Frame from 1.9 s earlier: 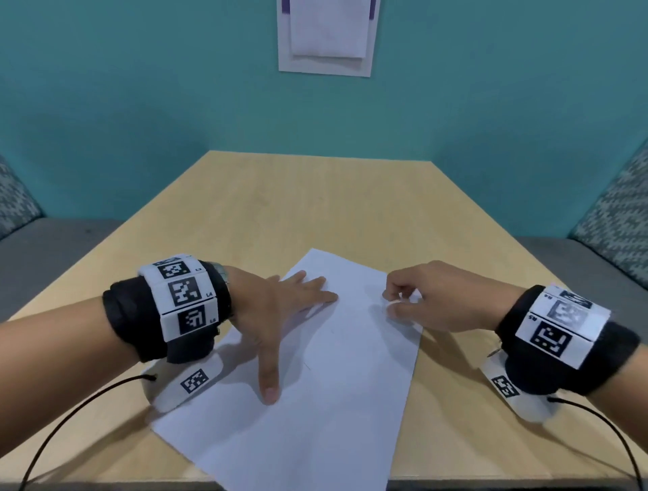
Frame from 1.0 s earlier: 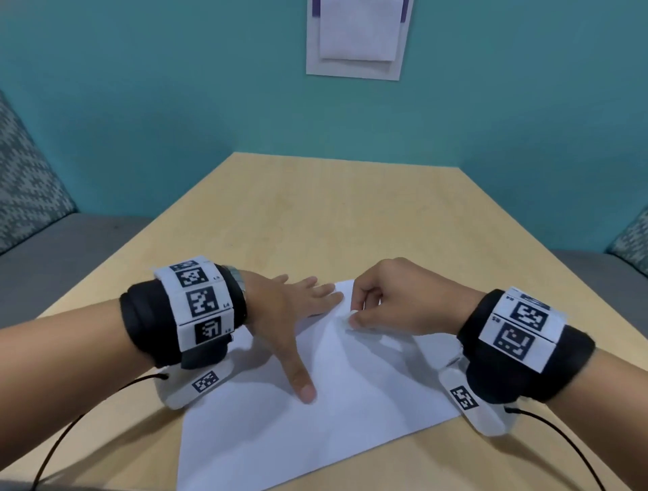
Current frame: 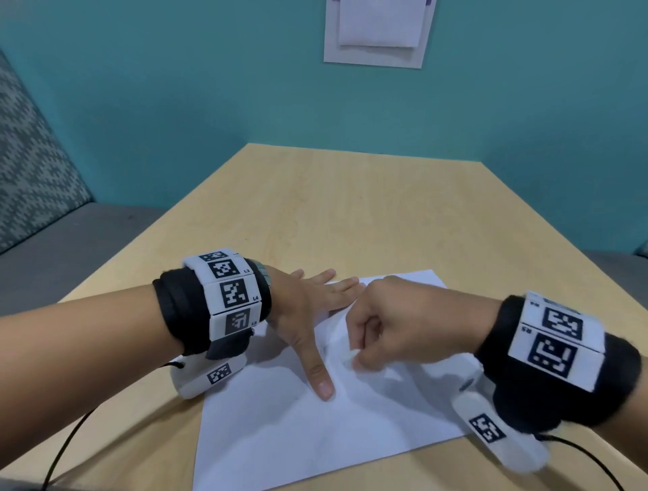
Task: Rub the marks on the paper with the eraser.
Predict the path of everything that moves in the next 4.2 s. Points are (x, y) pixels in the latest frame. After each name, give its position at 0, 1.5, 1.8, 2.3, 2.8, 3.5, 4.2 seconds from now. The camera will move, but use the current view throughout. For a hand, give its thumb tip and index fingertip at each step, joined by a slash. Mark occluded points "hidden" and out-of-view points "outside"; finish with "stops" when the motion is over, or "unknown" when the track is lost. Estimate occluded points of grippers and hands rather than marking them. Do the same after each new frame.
small white eraser: (353, 357) hidden (377, 345) hidden hidden (396, 329) (394, 325)
right hand: (362, 359)/(365, 357) (387, 322)/(396, 325) (385, 350)/(395, 350) (398, 308)/(407, 311) (375, 374)/(384, 373) (401, 337)/(413, 336) (400, 331)/(412, 333)

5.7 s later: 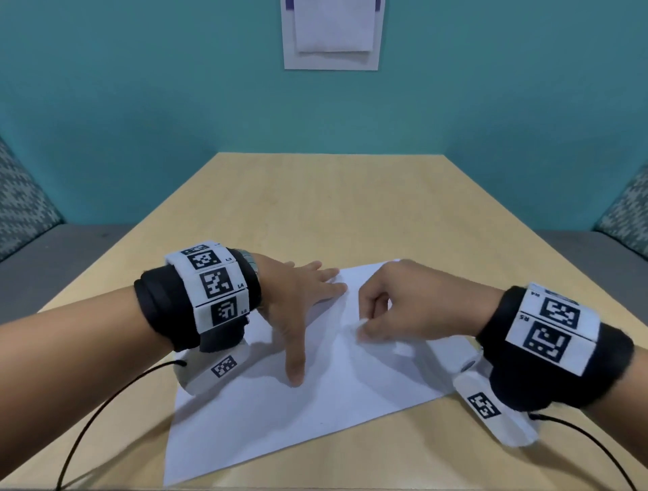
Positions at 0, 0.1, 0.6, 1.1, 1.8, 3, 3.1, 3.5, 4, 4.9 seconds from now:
small white eraser: (361, 325) (372, 301) (362, 316) hidden hidden hidden hidden hidden (377, 318) (383, 313)
left hand: (298, 382)/(344, 280) (306, 386)/(347, 281) (328, 383)/(353, 278) stops
right hand: (363, 331)/(373, 330) (370, 302)/(382, 306) (367, 318)/(376, 319) (375, 294)/(384, 295) (373, 300)/(383, 303) (382, 302)/(390, 302) (376, 330)/(386, 331) (384, 308)/(394, 310) (383, 319)/(393, 320) (389, 318)/(398, 318)

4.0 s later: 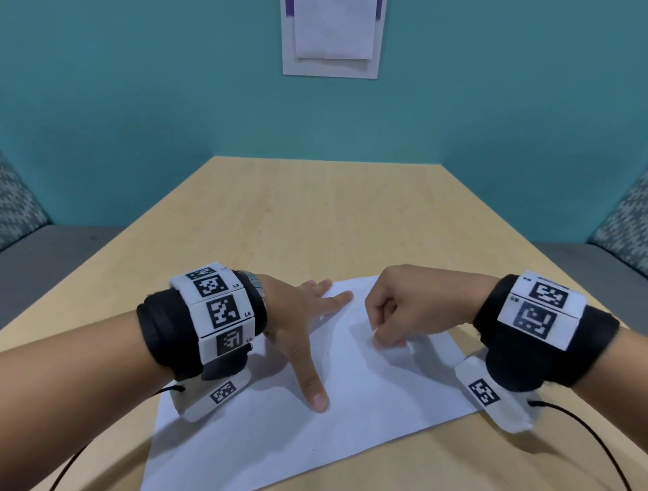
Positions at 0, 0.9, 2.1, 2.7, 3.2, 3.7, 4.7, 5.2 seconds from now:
small white eraser: (375, 335) (381, 330) (360, 377) (358, 377) (397, 327) (384, 371) (395, 356) (392, 312)
left hand: (320, 404)/(349, 288) (320, 405)/(349, 288) (317, 406)/(350, 291) (318, 406)/(352, 291) (319, 406)/(349, 288) (316, 409)/(350, 289) (310, 415)/(349, 308) (326, 406)/(340, 295)
right hand: (380, 337)/(391, 338) (387, 336)/(397, 335) (360, 380)/(375, 377) (361, 377)/(375, 376) (403, 333)/(414, 334) (392, 373)/(404, 372) (398, 358)/(409, 359) (388, 313)/(397, 316)

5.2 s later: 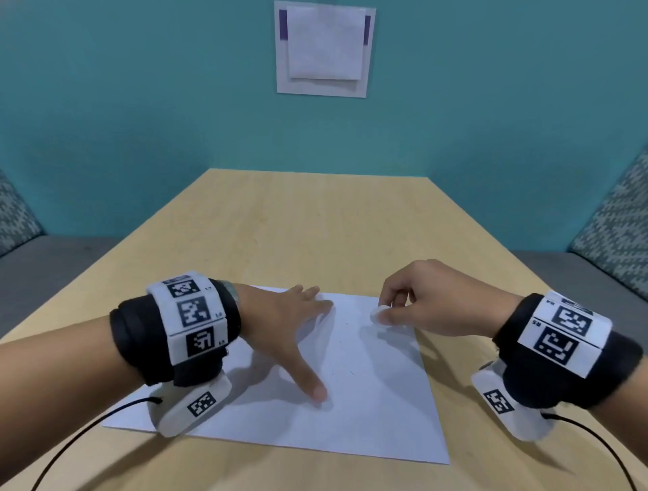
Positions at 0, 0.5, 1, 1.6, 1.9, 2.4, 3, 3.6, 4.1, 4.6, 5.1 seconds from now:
white sheet of paper: (294, 359) (303, 353) (304, 353) (304, 355) (304, 354) (305, 354) (305, 354) (304, 354) (305, 356) stops
small white eraser: (379, 313) (351, 324) (334, 378) (354, 321) (335, 373) (358, 336) (329, 362) (366, 327) (365, 352) (350, 375) (387, 337)
left hand: (317, 398)/(331, 299) (288, 402)/(337, 300) (284, 405)/(337, 303) (286, 403)/(335, 300) (286, 404)/(338, 304) (286, 403)/(337, 298) (286, 404)/(342, 309) (289, 404)/(347, 303) (322, 405)/(355, 309) (331, 412)/(368, 312) (330, 412)/(354, 298)
right hand: (375, 313)/(383, 316) (351, 327)/(359, 328) (338, 382)/(347, 379) (361, 328)/(373, 327) (338, 374)/(349, 372) (361, 341)/(373, 339) (332, 364)/(340, 362) (370, 332)/(381, 332) (369, 354)/(382, 354) (349, 376)/(364, 375) (386, 342)/(398, 339)

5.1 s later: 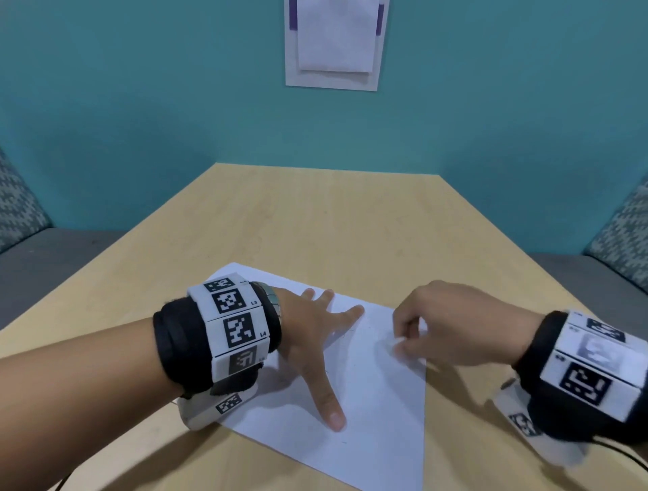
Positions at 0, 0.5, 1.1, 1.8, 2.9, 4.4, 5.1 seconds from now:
white sheet of paper: (312, 364) (311, 363) (311, 362) (310, 361) (292, 350) stops
small white eraser: (397, 344) (395, 341) (392, 337) hidden (340, 371) (361, 346) (355, 366)
left hand: (335, 424)/(362, 301) (333, 423)/(362, 301) (334, 424)/(363, 301) (325, 427)/(356, 313) (289, 436)/(332, 307) (291, 433)/(334, 301) (287, 436)/(335, 303)
right hand: (396, 349)/(408, 346) (393, 370)/(409, 366) (396, 341)/(413, 343) (396, 324)/(410, 327) (344, 375)/(349, 377) (362, 354)/(374, 355) (357, 374)/(368, 374)

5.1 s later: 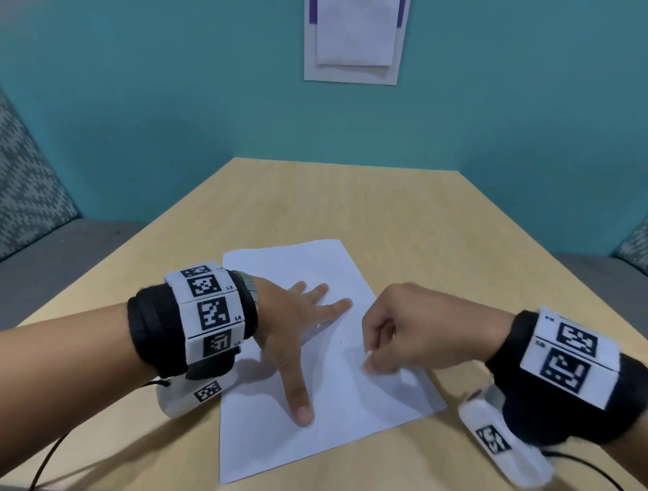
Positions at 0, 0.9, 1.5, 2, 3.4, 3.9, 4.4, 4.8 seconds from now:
small white eraser: (368, 357) (350, 340) (329, 384) (374, 342) (348, 305) (344, 309) (336, 319) (331, 335)
left hand: (300, 421)/(349, 295) (276, 408)/(333, 294) (272, 410)/(334, 298) (276, 411)/(334, 296) (302, 393)/(340, 291) (302, 392)/(339, 290) (303, 392)/(337, 287) (299, 390)/(314, 273)
right hand: (370, 366)/(380, 366) (353, 344)/(363, 345) (333, 389)/(340, 386) (377, 349)/(388, 349) (348, 311)/(352, 314) (348, 313)/(354, 317) (342, 325)/(348, 329) (338, 340)/(348, 342)

